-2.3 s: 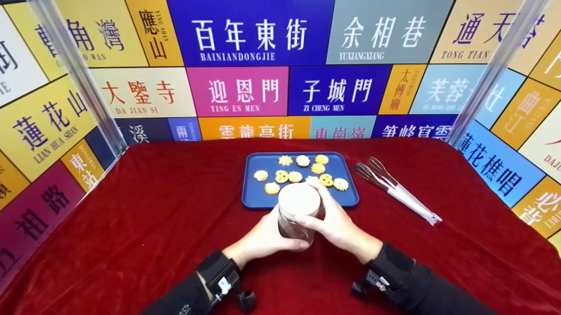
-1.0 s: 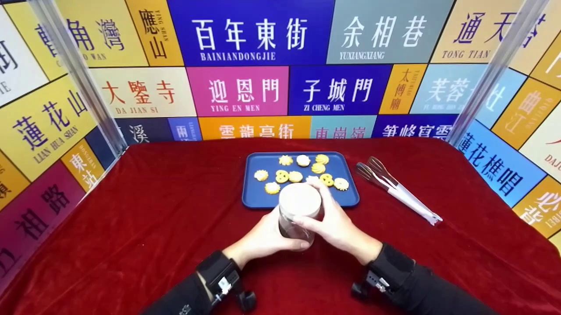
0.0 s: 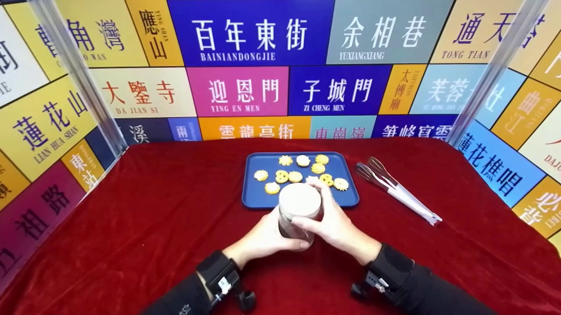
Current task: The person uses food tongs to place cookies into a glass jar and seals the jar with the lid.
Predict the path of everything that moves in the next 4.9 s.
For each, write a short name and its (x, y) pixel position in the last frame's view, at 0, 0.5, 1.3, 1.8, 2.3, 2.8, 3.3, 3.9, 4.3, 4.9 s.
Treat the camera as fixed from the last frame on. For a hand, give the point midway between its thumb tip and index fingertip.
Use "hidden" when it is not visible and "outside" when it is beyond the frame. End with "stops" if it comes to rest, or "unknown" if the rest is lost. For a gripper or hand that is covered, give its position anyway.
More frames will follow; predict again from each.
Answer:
round white jar lid: (300, 200) (300, 200) (300, 200) (300, 200) (300, 200) (299, 201) (300, 201) (305, 193) (326, 171) (337, 176)
right hand: (305, 196) (306, 195) (304, 197) (305, 196) (308, 193) (305, 197) (305, 196) (310, 189) (329, 169) (335, 168)

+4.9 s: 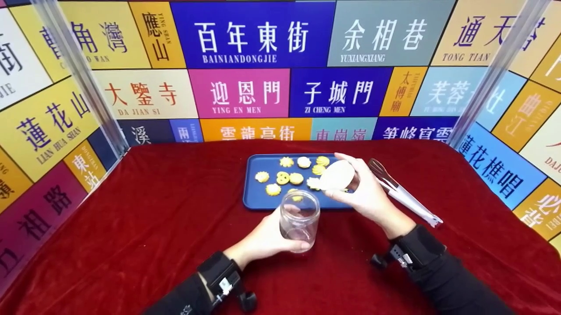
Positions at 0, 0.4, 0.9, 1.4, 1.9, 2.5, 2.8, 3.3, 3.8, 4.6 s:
round white jar lid: (338, 178) (338, 177) (340, 209) (344, 230) (343, 236) (347, 239) (347, 239) (352, 239) stops
right hand: (336, 170) (338, 171) (339, 209) (345, 232) (346, 238) (351, 241) (352, 242) (356, 209) (401, 187) (399, 191)

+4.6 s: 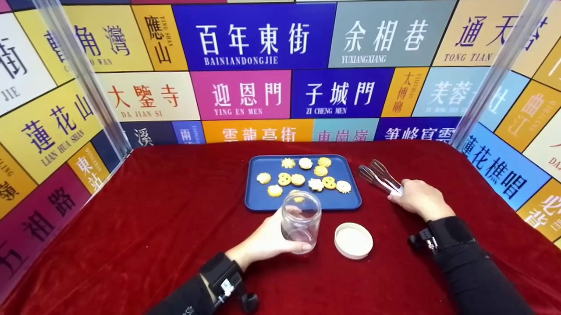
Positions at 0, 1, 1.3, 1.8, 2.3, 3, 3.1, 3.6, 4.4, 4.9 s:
metal food tongs with white handles: (400, 192) (399, 190) (400, 189) (398, 180) (386, 178) (383, 191) (383, 191) (381, 193) stops
right hand: (401, 192) (397, 189) (397, 187) (394, 176) (382, 177) (381, 193) (379, 194) (378, 198) stops

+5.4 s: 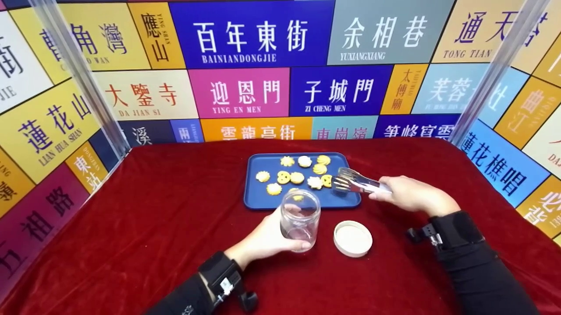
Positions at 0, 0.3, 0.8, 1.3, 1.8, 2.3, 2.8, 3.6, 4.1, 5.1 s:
metal food tongs with white handles: (383, 189) (381, 185) (377, 182) (369, 184) (362, 194) (360, 199) (360, 200) (359, 201) (366, 184) (379, 189)
round white-topped cookie: (344, 181) (341, 176) (334, 169) (319, 175) (308, 190) (304, 198) (305, 200) (298, 232) stops
right hand: (380, 192) (378, 187) (375, 183) (363, 186) (358, 199) (356, 205) (353, 205) (354, 206) (360, 187) (377, 192)

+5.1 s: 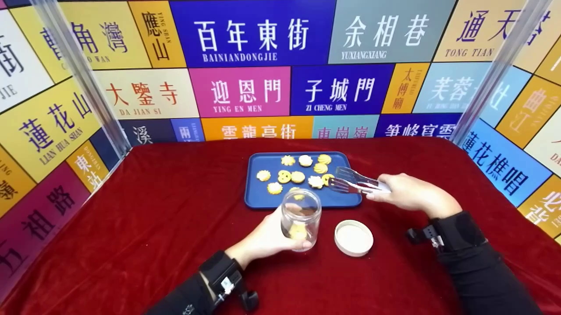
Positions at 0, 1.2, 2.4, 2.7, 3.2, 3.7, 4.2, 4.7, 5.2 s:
metal food tongs with white handles: (380, 188) (365, 193) (369, 193) (370, 193) (370, 190) (373, 183) (375, 179) (370, 178) (365, 189)
yellow smiley cookie: (328, 179) (327, 178) (334, 181) (335, 180) (334, 177) (335, 170) (333, 165) (321, 165) (310, 181)
right hand: (378, 191) (365, 195) (369, 195) (369, 195) (371, 192) (373, 186) (374, 182) (365, 180) (361, 194)

